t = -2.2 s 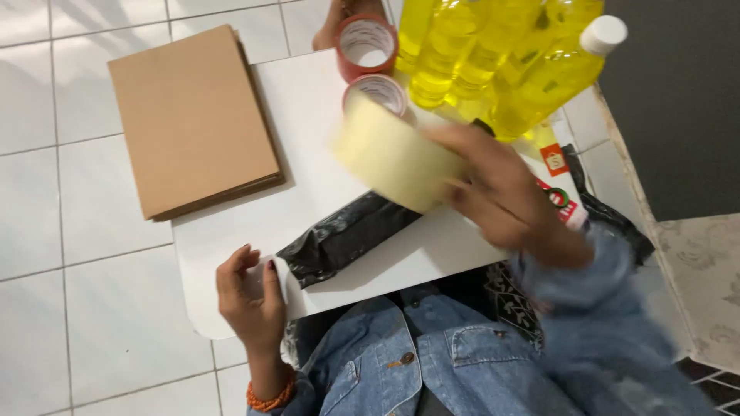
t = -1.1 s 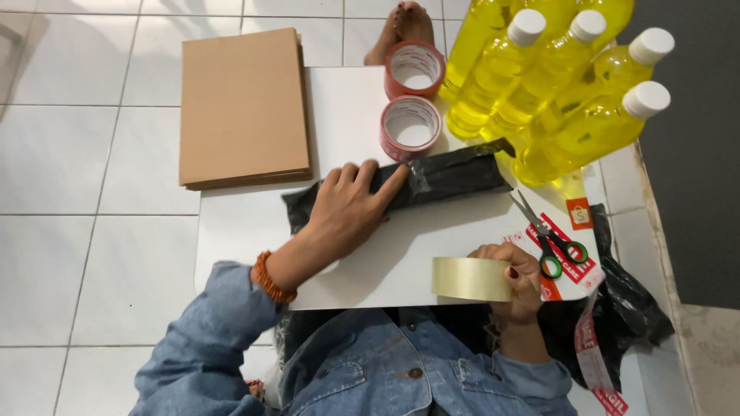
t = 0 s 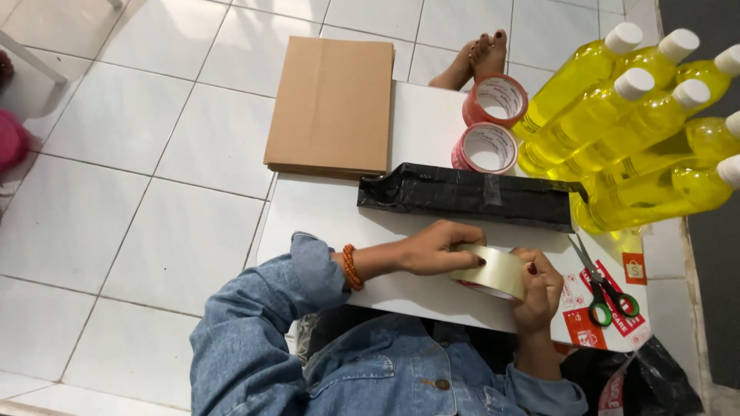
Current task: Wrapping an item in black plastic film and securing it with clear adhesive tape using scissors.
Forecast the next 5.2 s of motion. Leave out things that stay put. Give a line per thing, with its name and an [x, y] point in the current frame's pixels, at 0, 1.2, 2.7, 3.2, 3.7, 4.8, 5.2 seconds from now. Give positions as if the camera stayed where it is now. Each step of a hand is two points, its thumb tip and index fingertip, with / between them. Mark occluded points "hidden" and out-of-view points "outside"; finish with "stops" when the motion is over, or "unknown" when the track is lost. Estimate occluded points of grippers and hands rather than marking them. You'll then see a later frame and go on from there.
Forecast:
clear adhesive tape roll: [489, 272] [469, 264] [494, 241] [496, 245] [479, 260] stops
left hand: [478, 261]/[479, 263] [461, 251]/[470, 251] [471, 255]/[496, 218] [476, 247]/[489, 232] [468, 270]/[471, 247] [459, 271]/[475, 253] [460, 271]/[472, 251]
right hand: [527, 269]/[510, 272] [487, 274]/[478, 270] [529, 247]/[477, 239] [546, 260]/[490, 249] [555, 285]/[499, 222] [503, 264]/[509, 253] [501, 263]/[507, 254]

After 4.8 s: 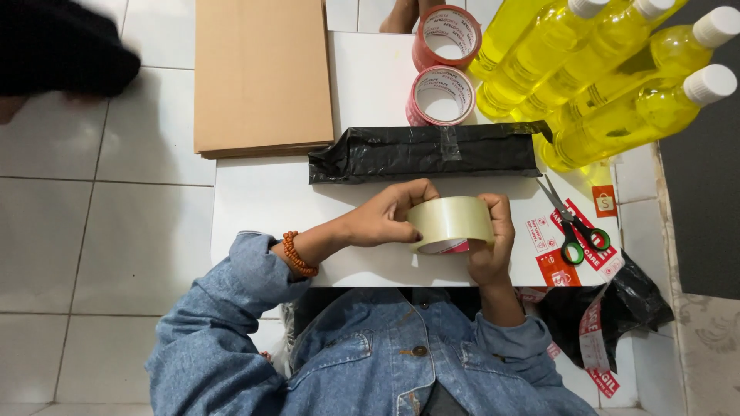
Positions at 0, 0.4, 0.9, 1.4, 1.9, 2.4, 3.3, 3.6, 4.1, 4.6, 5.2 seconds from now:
clear adhesive tape roll: [450, 224] [448, 223] [447, 225] [446, 226] [447, 227] [448, 225] [449, 227] [451, 226] [481, 237] stops
left hand: [423, 238]/[437, 216] [424, 238]/[435, 214] [424, 239]/[435, 214] [423, 239]/[434, 218] [421, 241]/[433, 221] [425, 240]/[435, 220] [411, 239]/[435, 224] [429, 244]/[440, 221] [441, 249]/[445, 206] [437, 241]/[434, 234] [430, 237]/[426, 239]
right hand: [469, 222]/[475, 208] [467, 221]/[473, 209] [466, 220]/[473, 209] [466, 221]/[473, 210] [463, 220]/[473, 211] [464, 219]/[473, 210] [462, 220]/[474, 211] [468, 221]/[481, 211] [487, 230]/[512, 222] stops

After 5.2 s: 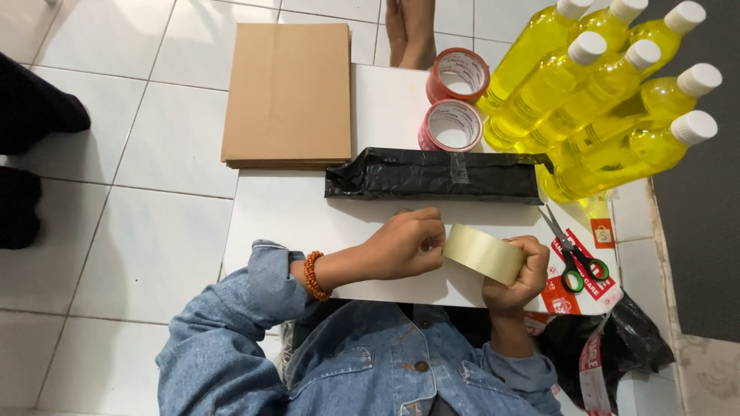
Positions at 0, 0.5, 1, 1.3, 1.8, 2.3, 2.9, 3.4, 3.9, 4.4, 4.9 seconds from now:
left hand: [438, 250]/[434, 252] [436, 247]/[437, 253] [451, 253]/[442, 253] [448, 247]/[438, 251] [443, 245]/[437, 252] [437, 242]/[437, 245] [440, 235]/[443, 244] [437, 239]/[446, 239] [444, 244]/[444, 231] [439, 236]/[443, 235] [437, 238]/[434, 239]

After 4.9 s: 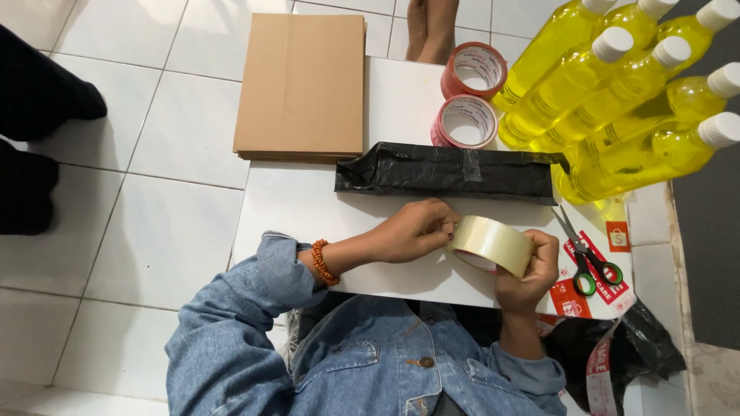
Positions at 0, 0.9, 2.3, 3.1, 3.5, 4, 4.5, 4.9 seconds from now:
clear adhesive tape roll: [491, 245] [483, 255] [480, 268] [483, 267] [483, 270] [481, 276] stops
left hand: [446, 237]/[443, 237] [441, 229]/[442, 231] [443, 233]/[439, 241] [449, 229]/[454, 229] [445, 236]/[465, 246] [461, 250]/[446, 239] [459, 241]/[451, 248] [459, 242]/[450, 250]
right hand: [495, 241]/[523, 238] [487, 290]/[492, 253] [484, 287]/[486, 289] [492, 287]/[488, 276] [493, 292]/[486, 278] [479, 299]/[476, 284] [480, 304]/[477, 291] [479, 308]/[478, 298]

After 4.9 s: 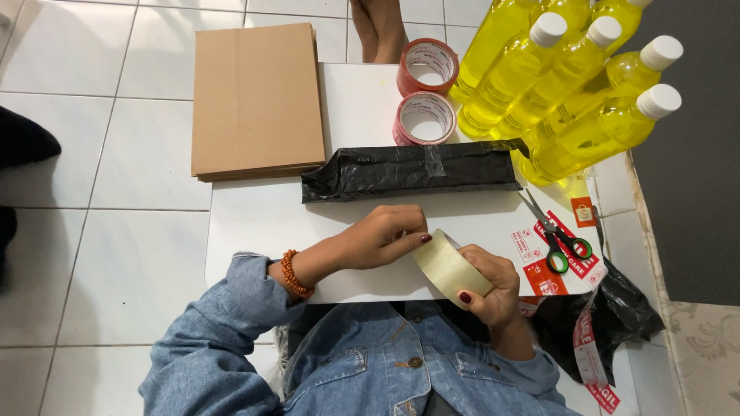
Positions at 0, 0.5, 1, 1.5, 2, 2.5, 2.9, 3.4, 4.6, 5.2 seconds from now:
clear adhesive tape roll: [452, 267] [450, 271] [453, 270] [454, 269] [453, 255] [456, 258] [458, 256] [461, 259] [465, 264] [456, 252]
scissors with black and green handles: [554, 231] [554, 231] [554, 231] [554, 231] [554, 231] [554, 231] [554, 231] [554, 231] [554, 231] [532, 239]
left hand: [427, 235]/[420, 244] [423, 238]/[422, 242] [421, 232]/[420, 241] [424, 233]/[422, 242] [416, 219]/[424, 228] [419, 224]/[424, 231] [414, 214]/[418, 221] [415, 221]/[429, 194] [434, 268]/[436, 261] [396, 263]/[398, 264]
right hand: [456, 297]/[456, 286] [451, 303]/[455, 291] [464, 300]/[459, 286] [479, 306]/[462, 280] [443, 273]/[464, 232] [455, 278]/[472, 241] [464, 280]/[482, 241] [465, 275]/[488, 248] [463, 278]/[487, 239] [536, 269]/[549, 258]

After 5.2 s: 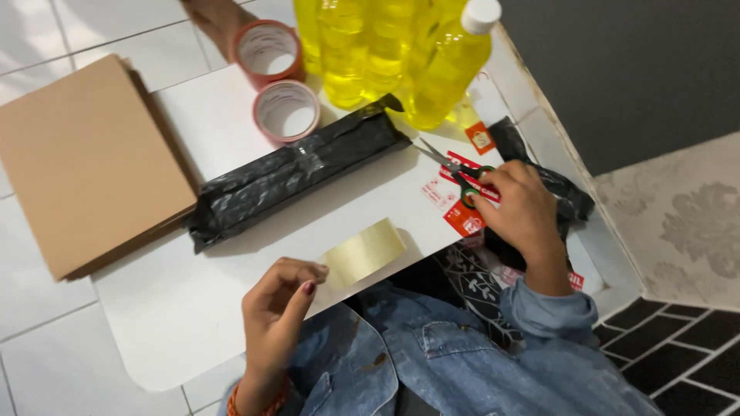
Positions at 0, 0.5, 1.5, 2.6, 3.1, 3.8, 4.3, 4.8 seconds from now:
scissors with black and green handles: [460, 172] [457, 171] [453, 267] [382, 324] [365, 313] [362, 309] stops
left hand: [314, 284]/[318, 283] [296, 302]/[299, 300] [312, 297]/[318, 286] [323, 285]/[328, 285] [325, 287]/[329, 287] [323, 289]/[327, 290] stops
right hand: [477, 199]/[485, 182] [465, 194]/[479, 178] [453, 299]/[447, 293] [426, 358]/[392, 354] [404, 349]/[383, 352] [394, 344]/[385, 353] [389, 340]/[386, 355] [385, 338]/[392, 354]

